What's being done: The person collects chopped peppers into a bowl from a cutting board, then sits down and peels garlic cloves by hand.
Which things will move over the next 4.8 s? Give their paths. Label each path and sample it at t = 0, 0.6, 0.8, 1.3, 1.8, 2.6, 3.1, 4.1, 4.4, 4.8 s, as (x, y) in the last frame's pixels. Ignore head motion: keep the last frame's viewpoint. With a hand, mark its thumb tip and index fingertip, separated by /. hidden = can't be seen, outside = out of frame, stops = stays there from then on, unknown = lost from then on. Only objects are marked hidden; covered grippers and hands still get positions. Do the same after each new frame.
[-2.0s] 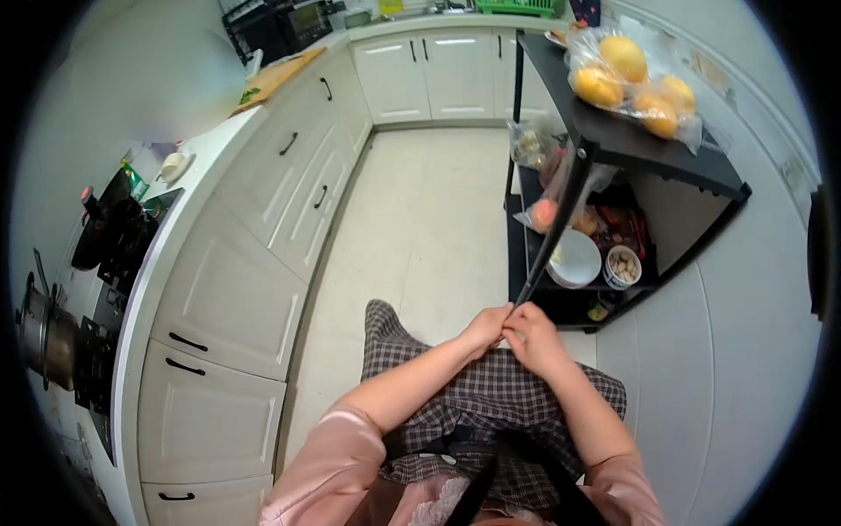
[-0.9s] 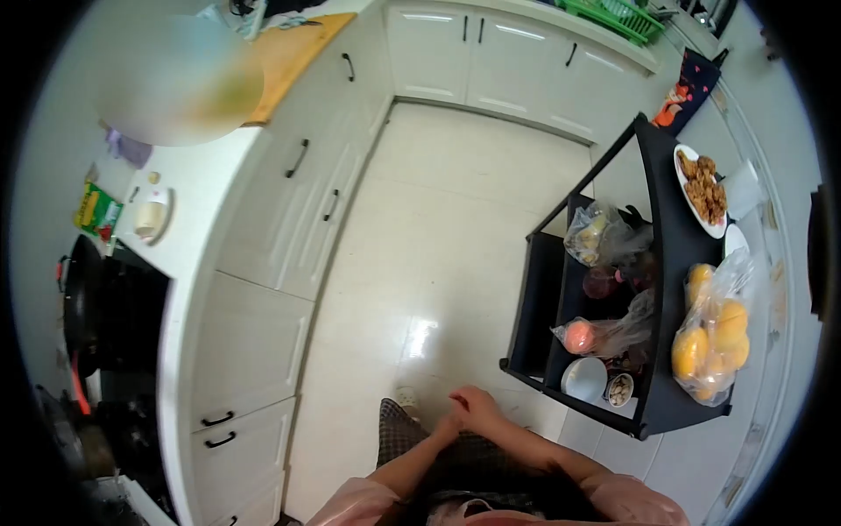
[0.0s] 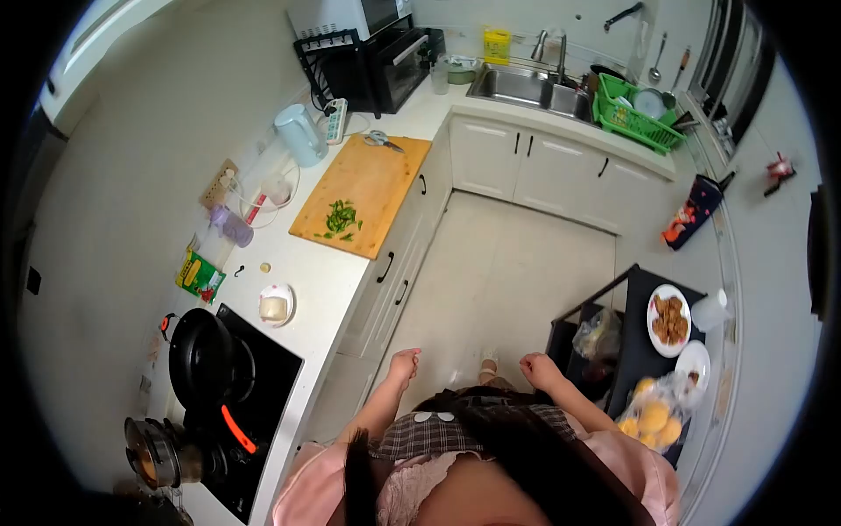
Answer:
small green waste bin with plastic liner: (460, 70) (460, 70) (460, 70) (460, 70) (460, 70) (457, 65) (466, 66) (398, 214) (396, 345) (431, 480)
left hand: (412, 353)/(420, 351) (447, 218)/(452, 219) (452, 166)/(458, 169) (454, 91)/(461, 101) (451, 47)/(456, 53) (459, 57)/(456, 49) (457, 64)/(457, 56) (486, 237)/(483, 240) (468, 325)/(466, 325) (498, 387)/(497, 389)
right hand: (523, 366)/(524, 364) (541, 235)/(540, 234) (545, 210)/(545, 212) (518, 151)/(518, 154) (490, 82)/(489, 84) (472, 67)/(472, 72) (482, 70)/(481, 74) (412, 170)/(409, 171) (379, 298)/(378, 305) (391, 456)/(394, 457)

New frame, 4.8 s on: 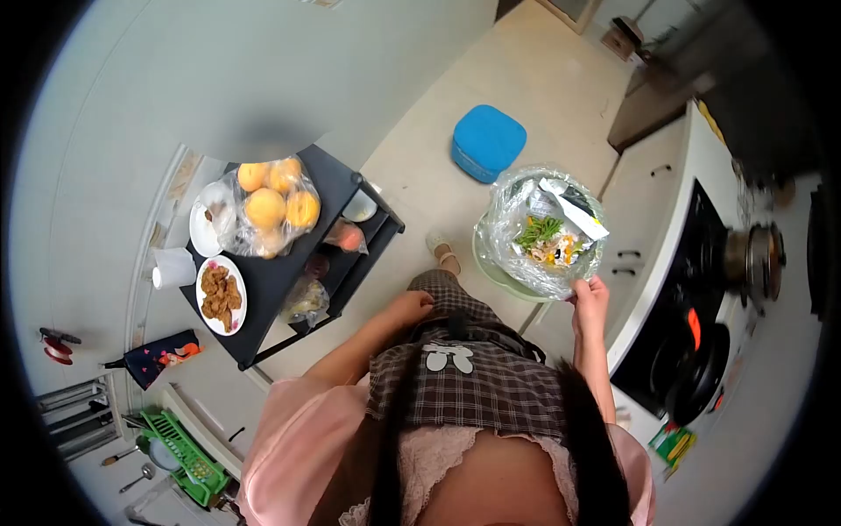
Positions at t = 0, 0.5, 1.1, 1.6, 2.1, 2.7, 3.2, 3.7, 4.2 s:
small green waste bin with plastic liner: (540, 237) (402, 87) (365, 125) (388, 158) (402, 168) (395, 160) stops
left hand: (432, 308)/(432, 302) (398, 208)/(407, 204) (424, 141)/(431, 138) (459, 177)/(450, 177) (444, 159)/(439, 157) (448, 177)/(448, 183) (457, 138)/(455, 144) (392, 137)/(388, 144) (399, 132)/(397, 137)
right hand: (575, 281)/(572, 277) (449, 85)/(448, 88) (380, 100)/(383, 100) (397, 145)/(398, 142) (411, 153)/(409, 152) (394, 92)/(391, 95) (398, 56)/(394, 59) (323, 129)/(321, 131) (318, 145)/(314, 146)

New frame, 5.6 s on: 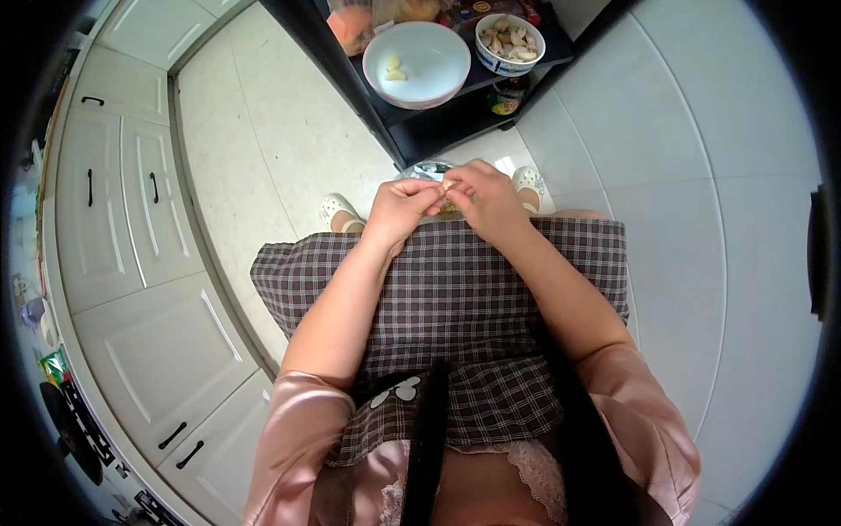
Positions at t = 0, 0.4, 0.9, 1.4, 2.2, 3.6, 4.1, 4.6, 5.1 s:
garlic clove: (448, 185) (449, 208) (449, 224) (450, 195) (461, 180) (458, 181) (456, 177) (448, 184) (455, 185)
left hand: (441, 189)/(444, 189) (440, 211)/(443, 213) (430, 240)/(434, 242) (429, 206)/(422, 206) (448, 190)/(449, 181) (427, 182)/(423, 182) (442, 187)/(439, 185) (442, 193)/(438, 196) (448, 196)/(440, 199)
right hand: (454, 192)/(451, 180) (453, 216)/(453, 202) (455, 231)/(450, 218) (452, 201)/(444, 188) (463, 187)/(461, 169) (460, 184)/(454, 174) (461, 179)/(455, 169) (450, 187)/(446, 174) (457, 190)/(453, 181)

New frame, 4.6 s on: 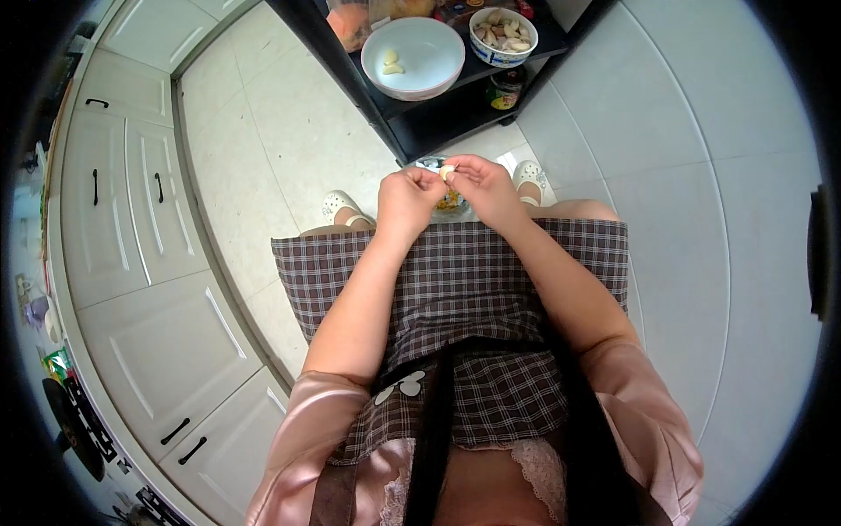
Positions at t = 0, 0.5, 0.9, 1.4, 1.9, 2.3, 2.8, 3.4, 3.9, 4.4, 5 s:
garlic clove: (447, 172) (453, 172) (450, 251) (451, 176) (451, 138) (440, 143) (437, 145) (461, 158) (449, 164) (449, 156) (447, 152)
left hand: (441, 181)/(438, 185) (447, 184)/(439, 186) (416, 180)/(410, 182) (434, 171)/(429, 169) (443, 158)/(442, 154) (425, 144)/(431, 144) (426, 146)/(429, 152) (417, 161)/(415, 163) (430, 177)/(422, 181) (440, 161)/(437, 160) (432, 155)/(428, 155)
right hand: (449, 175)/(445, 163) (455, 177)/(451, 168) (468, 252)/(456, 238) (569, 458)/(579, 471) (458, 144)/(454, 129) (441, 153)/(441, 137) (446, 146)/(437, 135) (464, 166)/(452, 151) (454, 168)/(446, 156) (451, 162)/(449, 153) (449, 159)/(448, 150)

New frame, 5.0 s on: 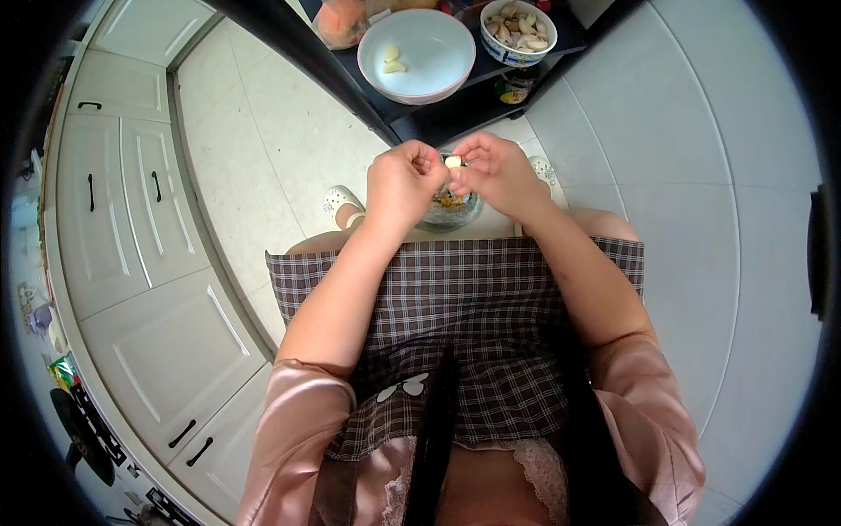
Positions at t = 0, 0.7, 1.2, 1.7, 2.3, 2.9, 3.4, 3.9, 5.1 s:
garlic clove: (453, 162) (458, 167) (445, 187) (445, 178) (457, 175) (454, 173) stops
left hand: (437, 165)/(433, 164) (445, 175)/(445, 170) (433, 190)/(441, 192) (434, 191)/(432, 195) (431, 195)/(426, 197) (439, 185)/(439, 182) (440, 185)/(438, 183) (436, 180)/(433, 181) (426, 165)/(429, 165)
right hand: (456, 171)/(455, 160) (457, 178)/(452, 160) (445, 202)/(438, 184) (444, 189)/(442, 171) (461, 182)/(455, 168) (458, 174)/(453, 167) (454, 176)/(451, 171) (454, 180)/(450, 174) (457, 183)/(445, 174)

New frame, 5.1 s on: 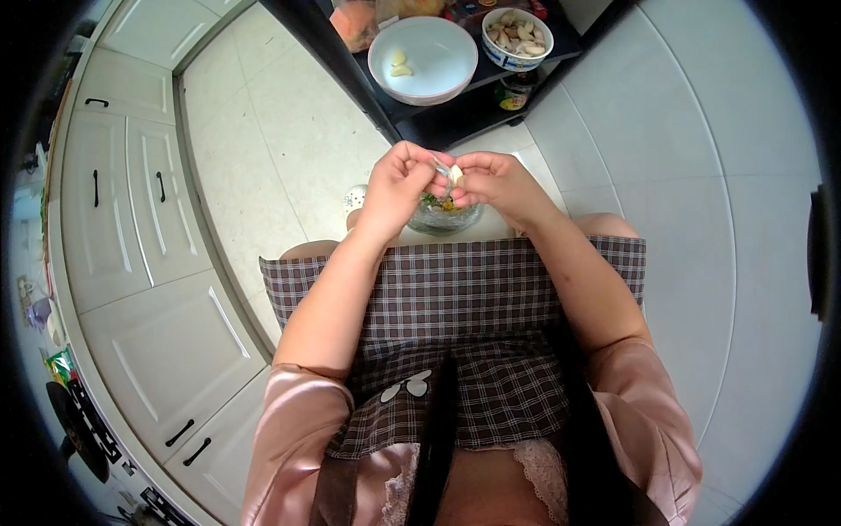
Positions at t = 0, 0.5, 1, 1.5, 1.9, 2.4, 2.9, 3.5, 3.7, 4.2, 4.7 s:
left hand: (431, 161)/(434, 161) (424, 158)/(430, 160) (447, 172)/(446, 163) (447, 169)/(443, 161) (447, 167)/(446, 165) (445, 169)/(444, 166) (434, 160)/(433, 158) (439, 163)/(440, 158) (449, 171)/(448, 166) (444, 165)/(448, 159) (438, 162)/(444, 153)
right hand: (460, 179)/(449, 171) (463, 158)/(452, 159) (472, 154)/(457, 146) (466, 158)/(453, 148) (467, 155)/(453, 149) (464, 157)/(451, 152) (457, 167)/(448, 150) (456, 175)/(450, 154) (454, 178)/(447, 161) (454, 177)/(448, 158) (457, 170)/(449, 149)

